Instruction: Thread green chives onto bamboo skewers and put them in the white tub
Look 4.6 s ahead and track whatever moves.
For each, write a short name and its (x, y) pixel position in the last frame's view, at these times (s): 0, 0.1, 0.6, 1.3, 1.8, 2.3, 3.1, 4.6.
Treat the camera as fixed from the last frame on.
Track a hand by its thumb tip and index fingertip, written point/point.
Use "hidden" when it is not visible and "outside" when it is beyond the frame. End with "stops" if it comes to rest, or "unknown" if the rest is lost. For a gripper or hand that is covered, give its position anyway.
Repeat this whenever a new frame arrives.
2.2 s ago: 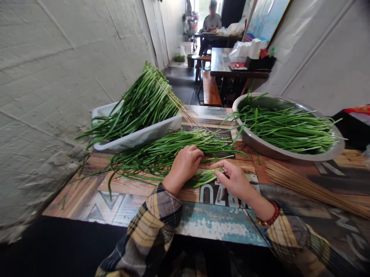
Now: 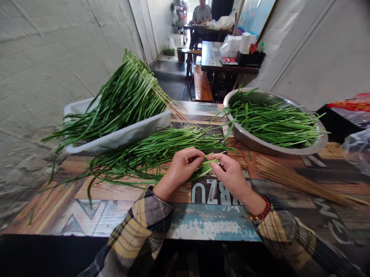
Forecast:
bamboo skewer: (236, 200) (236, 200) (236, 199) (237, 197) (228, 194) (229, 199) (230, 214) (240, 211)
small bunch of green chives: (200, 171) (200, 170) (200, 170) (205, 163) (199, 160) (202, 159) (188, 175) (196, 175)
left hand: (203, 158)/(206, 161) (203, 159)/(206, 161) (201, 159)/(205, 163) (206, 160)/(205, 167) (202, 154)/(197, 165) (207, 158)/(197, 169) (198, 147)/(195, 143) (184, 116)/(182, 117)
right hand: (211, 164)/(206, 161) (211, 164)/(207, 161) (210, 163)/(207, 157) (216, 155)/(208, 152) (207, 165)/(202, 170) (207, 164)/(202, 172) (209, 167)/(204, 166) (220, 157)/(217, 159)

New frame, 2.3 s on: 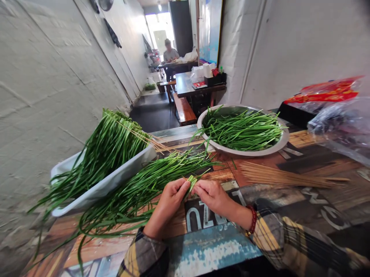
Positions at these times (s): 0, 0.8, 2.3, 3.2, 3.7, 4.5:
bamboo skewer: (223, 219) (230, 235) (238, 228) (238, 222) (223, 212) (221, 222)
small bunch of green chives: (190, 185) (180, 205) (184, 204) (192, 197) (191, 200) (194, 201)
green chive stalk: hidden hidden (145, 157) (164, 197) (164, 200) (167, 199)
left hand: (192, 183)/(187, 195) (182, 174)/(180, 170) (161, 153)/(160, 153) (195, 180)/(195, 179) (192, 181)/(194, 184) (194, 183)/(197, 187)
right hand: (195, 189)/(193, 197) (199, 190)/(194, 191) (204, 178)/(202, 181) (199, 182)/(194, 182) (200, 184)/(196, 184) (201, 181)/(201, 184)

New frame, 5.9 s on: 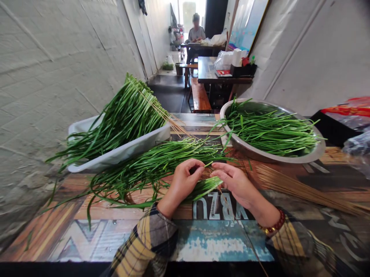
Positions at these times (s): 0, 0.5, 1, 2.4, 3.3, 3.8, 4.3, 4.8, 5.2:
left hand: (203, 167)/(205, 170) (202, 167)/(204, 170) (205, 170)/(208, 172) (207, 170)/(209, 174) (209, 174)/(210, 178) (206, 168)/(206, 171) stops
right hand: (215, 172)/(211, 167) (211, 180)/(207, 173) (216, 177)/(209, 171) (216, 177)/(208, 172) (213, 178)/(210, 163) (212, 178)/(209, 174) (214, 178)/(207, 171) stops

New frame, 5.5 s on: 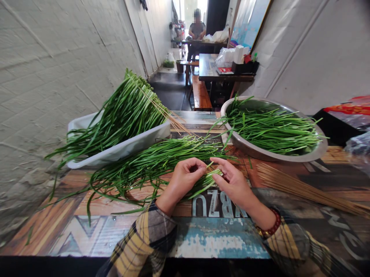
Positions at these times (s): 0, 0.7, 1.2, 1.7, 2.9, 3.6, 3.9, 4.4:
green chive stalk: hidden hidden hidden (163, 165) (173, 179) stops
left hand: (207, 168)/(206, 172) (209, 172)/(213, 179) (201, 166)/(204, 169) (192, 162)/(194, 161) (204, 166)/(207, 169) stops
right hand: (213, 175)/(210, 160) (212, 176)/(210, 164) (209, 177)/(208, 173) (208, 176)/(207, 172) (214, 173)/(208, 168) (215, 174)/(209, 167) (215, 174)/(208, 167) (214, 174)/(210, 163)

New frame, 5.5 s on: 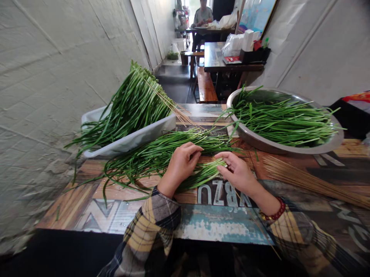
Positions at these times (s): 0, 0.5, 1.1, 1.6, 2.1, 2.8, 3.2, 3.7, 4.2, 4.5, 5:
left hand: (200, 153)/(204, 152) (198, 169)/(199, 168) (202, 157)/(207, 155) (206, 156)/(209, 158) (205, 157)/(209, 160) (207, 158)/(210, 162) (208, 158)/(211, 162) (209, 159)/(212, 163) (210, 162)/(214, 165) (186, 143)/(191, 142) (193, 149)/(193, 152)

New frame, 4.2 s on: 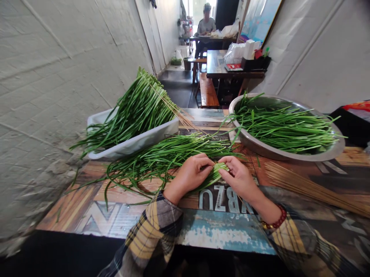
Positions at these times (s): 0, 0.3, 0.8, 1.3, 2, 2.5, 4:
bamboo skewer: (247, 208) (251, 215) (249, 214) (249, 210) (247, 208) stops
small bunch of green chives: (211, 177) (202, 180) (201, 180) (205, 178) (208, 176) (207, 176) (211, 175)
green chive stalk: hidden hidden (167, 157) (176, 165) (178, 169) stops
left hand: (212, 167)/(216, 170) (189, 147)/(194, 146) (195, 153)/(195, 156) (206, 158)/(211, 159) (210, 160)/(212, 165) (211, 161)/(213, 166) (213, 164)/(215, 167)

